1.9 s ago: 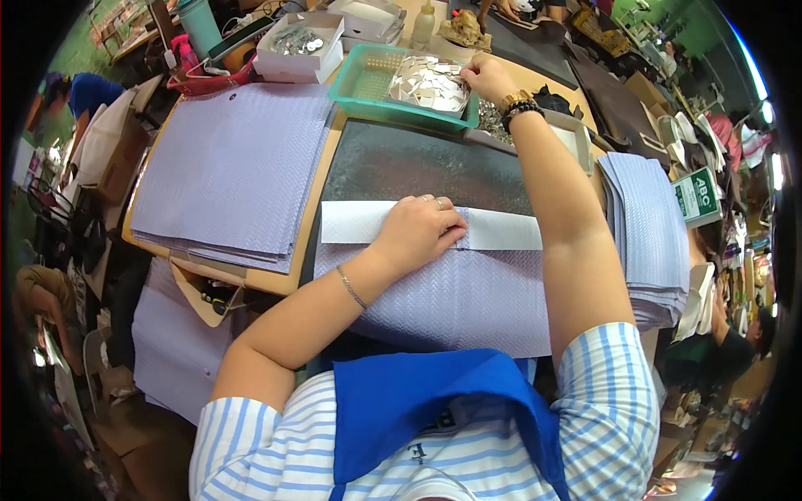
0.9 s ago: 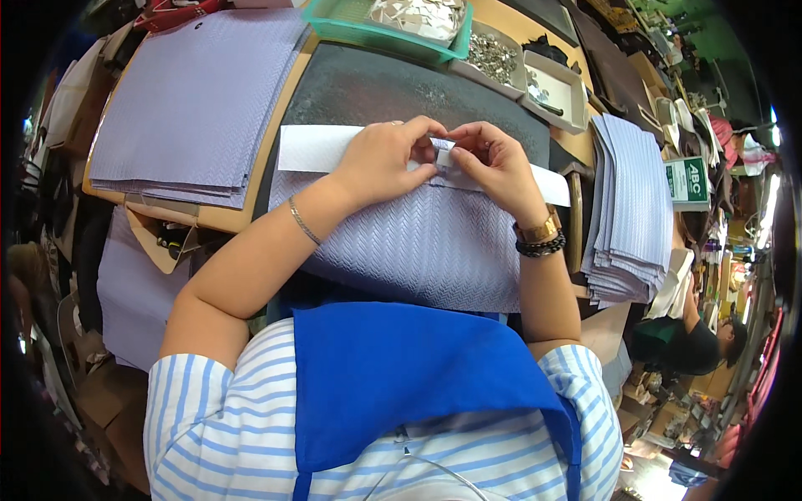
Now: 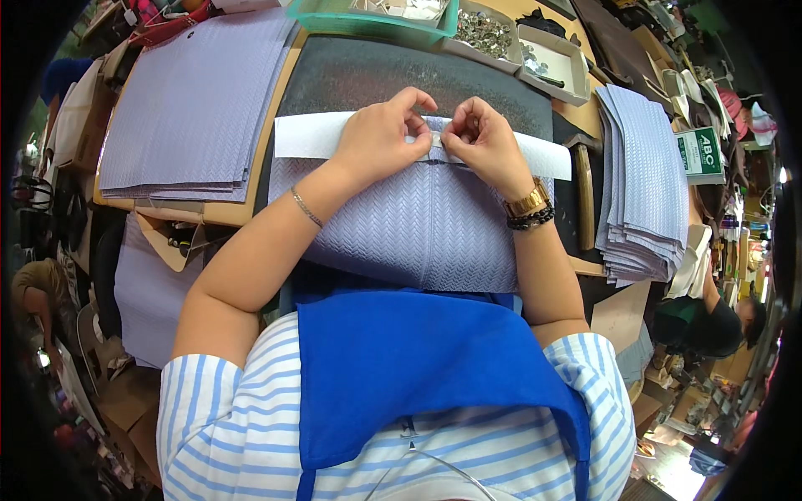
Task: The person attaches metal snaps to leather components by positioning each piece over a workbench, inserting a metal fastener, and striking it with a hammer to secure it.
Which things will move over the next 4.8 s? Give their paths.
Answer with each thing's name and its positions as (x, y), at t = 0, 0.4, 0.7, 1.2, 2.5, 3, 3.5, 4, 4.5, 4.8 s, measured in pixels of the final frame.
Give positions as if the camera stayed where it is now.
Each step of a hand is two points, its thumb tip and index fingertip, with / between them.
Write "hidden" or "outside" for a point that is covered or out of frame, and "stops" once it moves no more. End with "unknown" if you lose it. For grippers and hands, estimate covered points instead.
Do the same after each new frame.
right hand: (444, 136)/(452, 125) (442, 133)/(447, 123) (439, 139)/(446, 126) (442, 137)/(448, 123) (440, 135)/(447, 120) (441, 140)/(446, 129) (539, 49)/(543, 45) (539, 58)/(542, 57) (548, 55)/(548, 54) (546, 51)/(544, 51)

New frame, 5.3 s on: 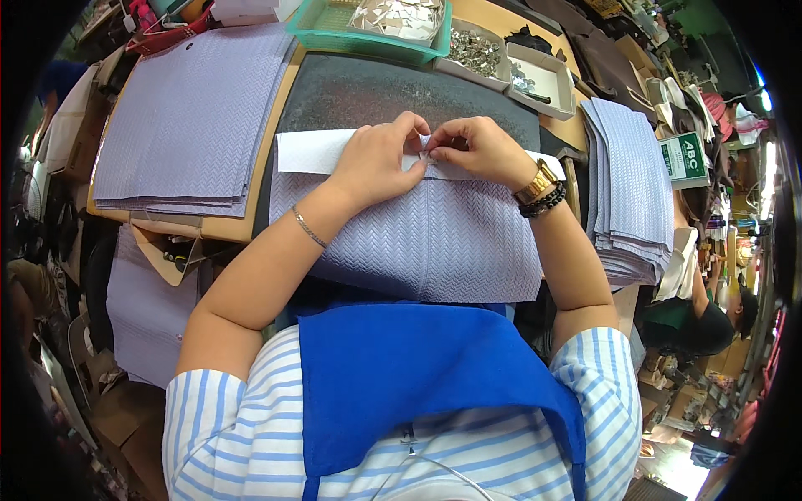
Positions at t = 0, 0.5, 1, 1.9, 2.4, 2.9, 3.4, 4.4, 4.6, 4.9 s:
lavender woven leather panel: (416, 222) (415, 223) (412, 225) (413, 225) (412, 227) (400, 193) (272, 127) (192, 109) stops
lavender woven leather panel: (637, 173) (637, 173) (637, 173) (637, 173) (637, 173) (637, 173) (637, 173) (433, 185) (434, 195) (404, 195)
wooden-handled hammer: (570, 182) (571, 181) (532, 181) (484, 172) (479, 155) (574, 185) (573, 196) stops
left hand: (421, 162)/(420, 136) (424, 161)/(425, 153) (418, 159)/(416, 151) (425, 165)/(423, 135) (430, 176)/(419, 94) (296, 145)/(288, 121) (131, 76)/(130, 70) (292, 124)/(332, 140) (291, 133)/(323, 144) (282, 170)/(278, 140)
right hand: (436, 153)/(431, 146) (560, 175)/(573, 162) (523, 210)/(537, 171) (500, 203)/(492, 154) (500, 194)/(485, 142) (566, 208)/(580, 178) (610, 184)/(621, 167) (517, 110)/(488, 102) (465, 61)/(469, 47) (454, 63)/(457, 54)

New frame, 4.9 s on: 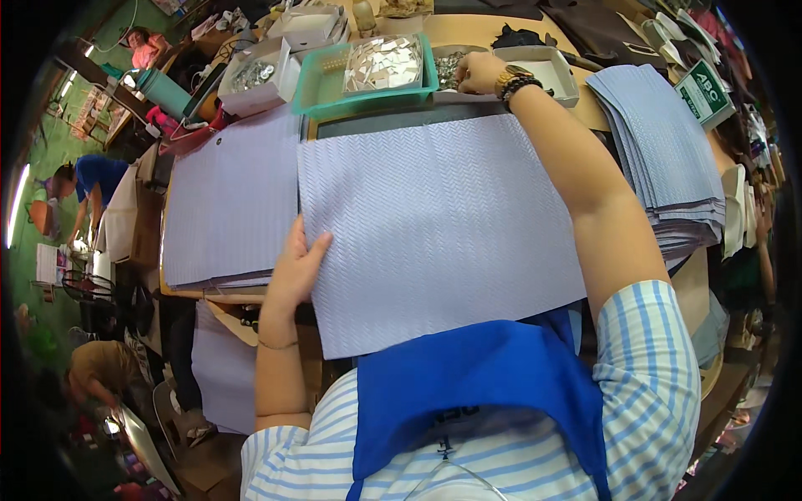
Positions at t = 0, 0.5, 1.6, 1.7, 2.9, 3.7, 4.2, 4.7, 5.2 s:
metal snap fastener: hidden hidden (435, 119) (432, 121) (427, 137) (425, 130) hidden hidden hidden
left hand: (330, 232)/(321, 206) (363, 209)/(347, 169) (432, 119)/(436, 125) (433, 124)/(436, 127) (411, 130)/(412, 117) (418, 137)/(423, 121) (417, 153)/(418, 144) (444, 203)/(439, 200) (451, 200)/(445, 197)
right hand: (460, 88)/(460, 78) (471, 86)/(471, 79) (449, 126)/(444, 113) (448, 128)/(442, 116) (433, 144)/(431, 135) (427, 142)/(433, 130) (447, 152)/(444, 142) (450, 137)/(448, 131) (410, 60)/(409, 52)

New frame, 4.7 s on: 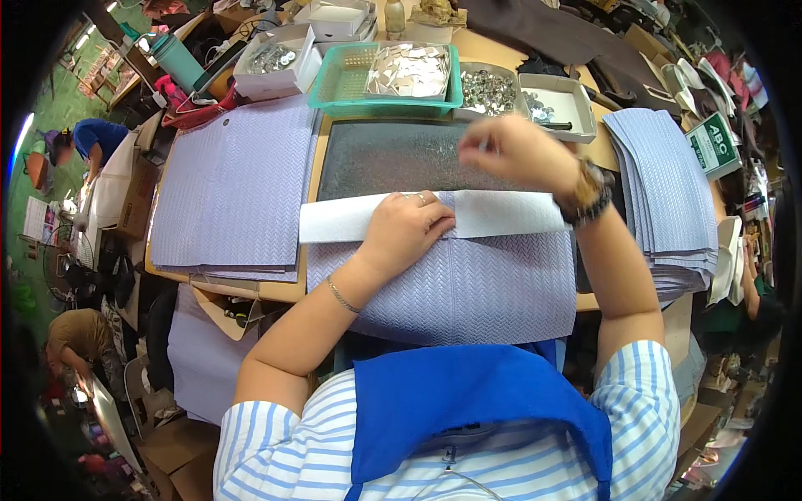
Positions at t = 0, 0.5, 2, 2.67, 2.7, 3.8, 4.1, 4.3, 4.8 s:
small metal washer: hidden hidden hidden hidden hidden hidden (555, 102) (551, 99) (446, 213)
left hand: (451, 223)/(446, 219) (457, 221)/(451, 216) (448, 213)/(449, 188) (443, 215)/(441, 193) (442, 215)/(441, 193) (449, 217)/(448, 213) (450, 215)/(449, 212) (450, 213)/(450, 208) (441, 210)/(445, 202)
right hand: (467, 158)/(466, 151) (434, 71)/(434, 62) (456, 218)/(461, 204) (458, 210)/(469, 200) (457, 211)/(469, 200) (545, 114)/(546, 109) (552, 104)/(553, 97) (551, 103)/(550, 98) (456, 228)/(452, 220)

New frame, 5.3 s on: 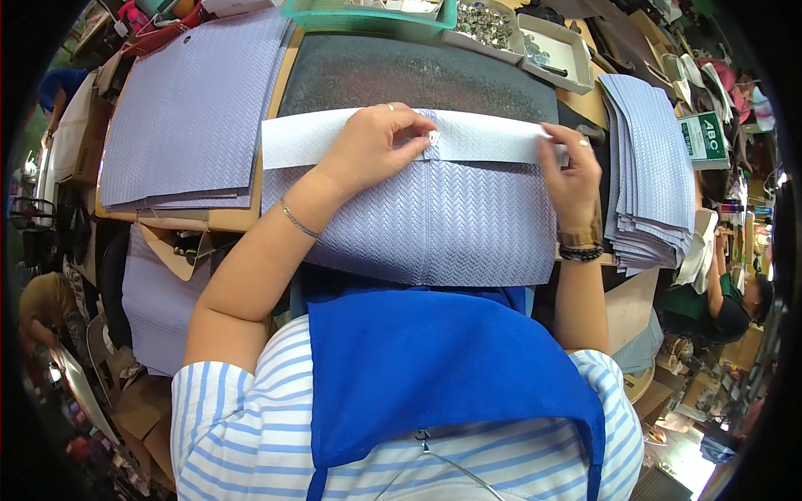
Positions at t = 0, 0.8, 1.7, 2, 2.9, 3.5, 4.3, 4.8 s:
lavender woven leather panel: (416, 200) (420, 201) (415, 202) (412, 203) (404, 171) (206, 109) (194, 96) (194, 96)
lavender woven leather panel: (658, 150) (658, 150) (658, 150) (658, 150) (658, 150) (658, 150) (624, 152) (423, 177)
wooden-handled hammer: (589, 135) (537, 170) (490, 161) (465, 140) (601, 169) (608, 179) stops
metal snap fastener: hidden hidden hidden hidden (428, 76) (209, 11) (188, 33) (188, 33)
left hand: (425, 143)/(432, 130) (425, 141)/(422, 135) (426, 152)/(422, 129) (434, 154)/(422, 72) (302, 127)/(289, 90) (120, 71)/(106, 64) (204, 69)/(216, 67) (322, 120)/(324, 111)
right hand: (541, 142)/(545, 128) (532, 205)/(549, 157) (506, 200)/(506, 141) (504, 185)/(481, 126) (598, 195)/(611, 169) (650, 175)/(663, 163) (626, 159)/(610, 153) (478, 39)/(481, 32)

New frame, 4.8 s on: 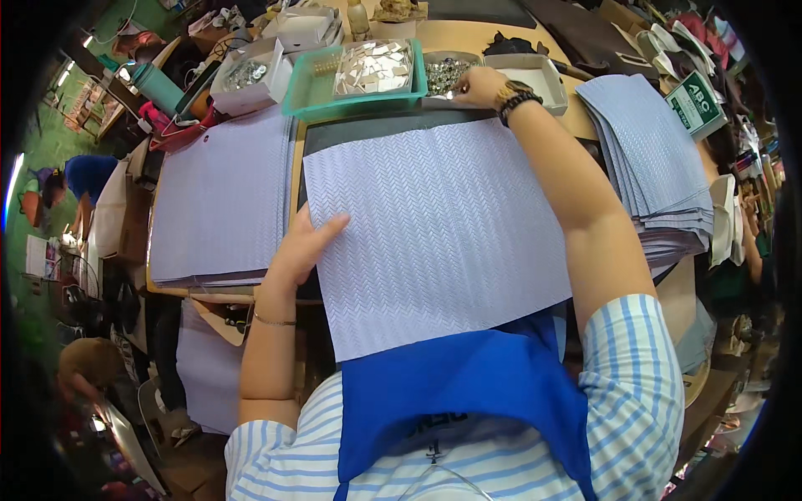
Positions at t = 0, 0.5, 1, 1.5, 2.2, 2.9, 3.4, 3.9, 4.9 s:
lavender woven leather panel: (436, 235) (429, 230) (429, 230) (429, 230) (429, 230) (424, 231) (425, 228) (429, 239) (442, 257)
metal snap fastener: hidden (437, 85) (456, 123) (463, 110) (431, 130) (419, 140) (415, 141) hidden hidden
left hand: (337, 204)/(339, 194) (325, 185)/(315, 160) (391, 145)/(391, 133) (428, 121)/(426, 111) (429, 132)/(424, 133) (402, 142)/(398, 132) (411, 144)/(406, 122) (408, 166)/(415, 152) (431, 222)/(425, 193)
right hand: (458, 94)/(460, 86) (442, 87)/(445, 80) (448, 133)/(444, 119) (463, 115)/(462, 106) (436, 137)/(431, 122) (423, 148)/(423, 139) (421, 146)/(418, 135) (433, 166)/(433, 156) (398, 64)/(398, 60)

